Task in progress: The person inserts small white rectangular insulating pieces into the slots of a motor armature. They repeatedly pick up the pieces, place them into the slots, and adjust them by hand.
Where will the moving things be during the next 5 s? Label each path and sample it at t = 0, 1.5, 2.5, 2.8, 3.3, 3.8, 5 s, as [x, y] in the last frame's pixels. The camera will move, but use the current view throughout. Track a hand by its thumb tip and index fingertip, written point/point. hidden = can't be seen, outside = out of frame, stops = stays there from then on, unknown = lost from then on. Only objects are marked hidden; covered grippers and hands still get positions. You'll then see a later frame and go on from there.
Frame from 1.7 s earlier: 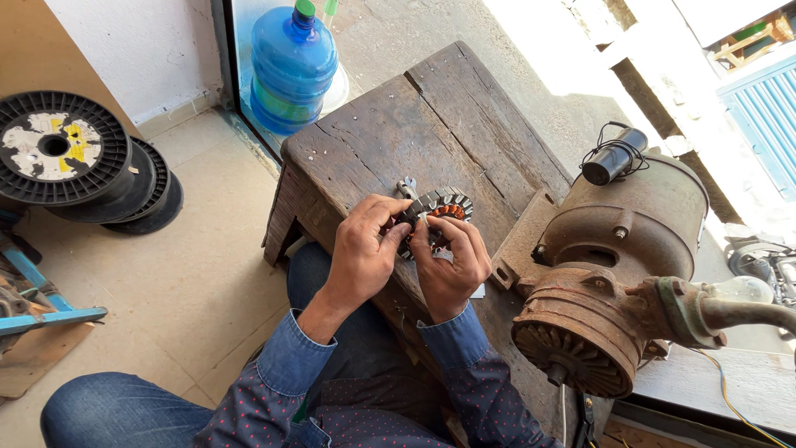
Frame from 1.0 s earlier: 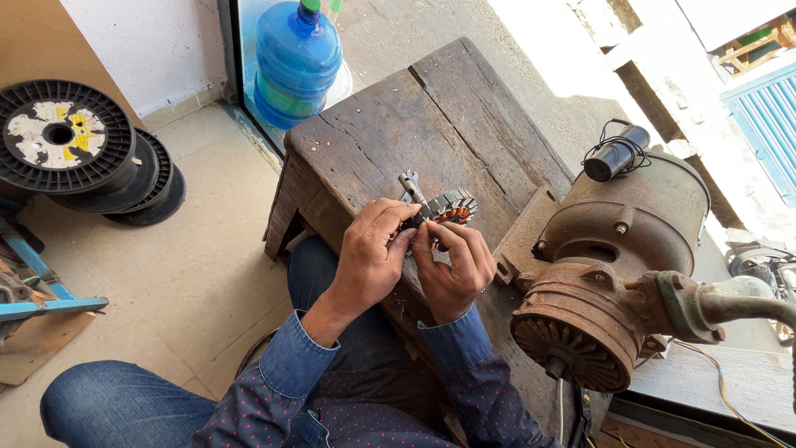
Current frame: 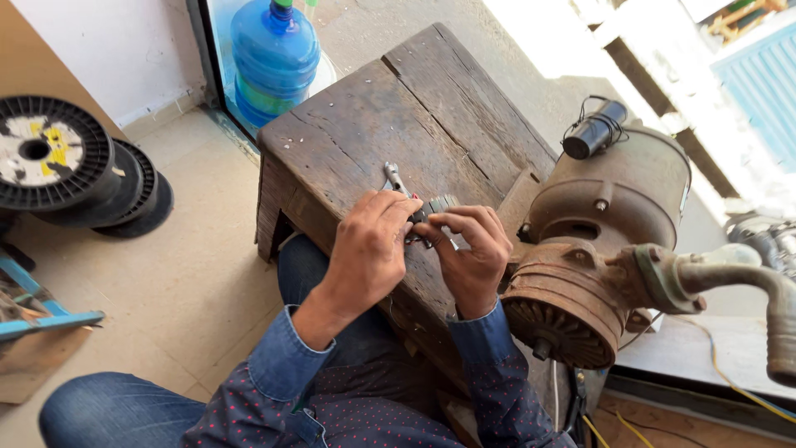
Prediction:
motor armature with copper windings: [427, 217] [433, 250] [426, 251] [430, 249] [424, 248] [422, 248] [423, 236]
small white insulating piece: hidden [436, 249] [431, 257] [436, 253] [427, 261] [426, 260] [431, 230]
left hand: [407, 224]/[418, 201] [424, 268]/[429, 242] [429, 275]/[434, 246] [431, 276]/[438, 237] [421, 278]/[418, 254] [418, 277]/[417, 252] [414, 248]/[432, 223]
right hand: [419, 224]/[436, 213] [434, 266]/[450, 246] [426, 280]/[439, 258] [435, 272]/[446, 249] [423, 278]/[443, 259] [422, 280]/[442, 261] [431, 248]/[439, 226]

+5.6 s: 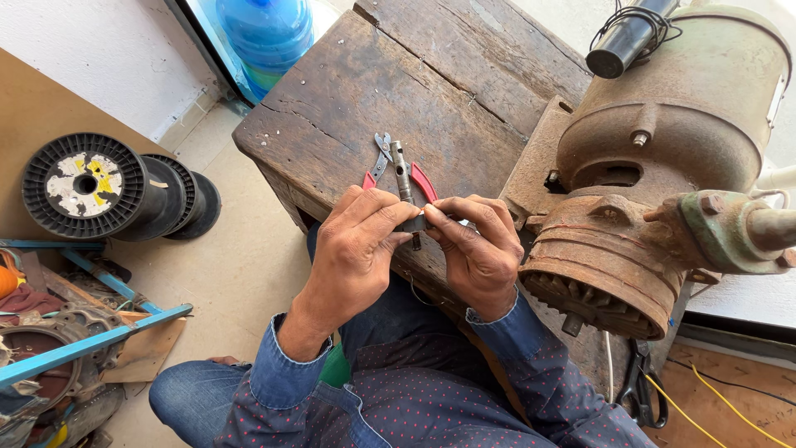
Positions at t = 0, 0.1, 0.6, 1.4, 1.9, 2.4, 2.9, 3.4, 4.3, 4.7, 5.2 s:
motor armature with copper windings: [413, 220] [413, 220] [410, 218] [410, 207] [411, 203] [412, 200] [409, 194] [405, 197] [412, 205] [411, 200] [404, 189]
left hand: [406, 236]/[414, 208] [406, 235]/[413, 207] [408, 233]/[413, 203] [410, 219]/[403, 195] [408, 211]/[402, 194] [401, 208]/[394, 187] [394, 181]/[386, 162] [396, 204]/[394, 175] [411, 221]/[413, 187] [405, 214]/[401, 179] [388, 169]/[377, 150]
right hand: [426, 227]/[427, 208] [427, 227]/[428, 207] [427, 223]/[426, 203] [421, 218]/[430, 186] [421, 206]/[432, 182] [427, 215]/[441, 185] [434, 238]/[446, 203] [427, 205]/[443, 159] [425, 210]/[453, 168] [436, 209]/[458, 161] [454, 231]/[463, 199]

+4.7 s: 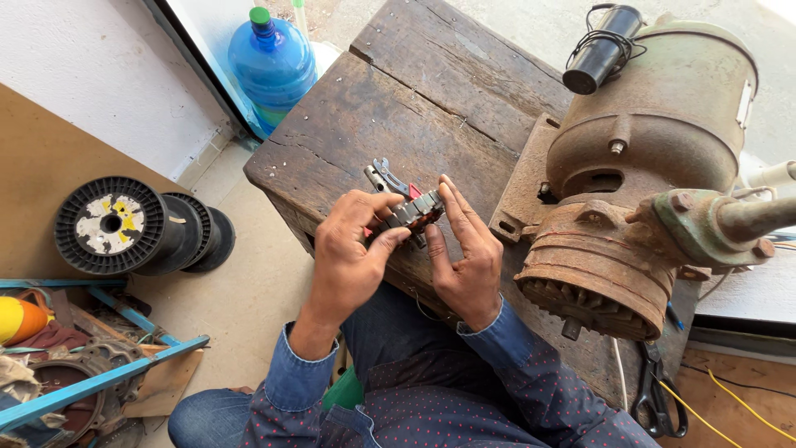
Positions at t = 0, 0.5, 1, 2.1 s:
left hand: [403, 230]/[396, 198] [385, 190]/[374, 174] [380, 216]/[358, 187] [327, 339]/[316, 332]
right hand: [432, 224]/[449, 178] [453, 246]/[460, 215] [455, 243]/[457, 209] [342, 340]/[336, 327]

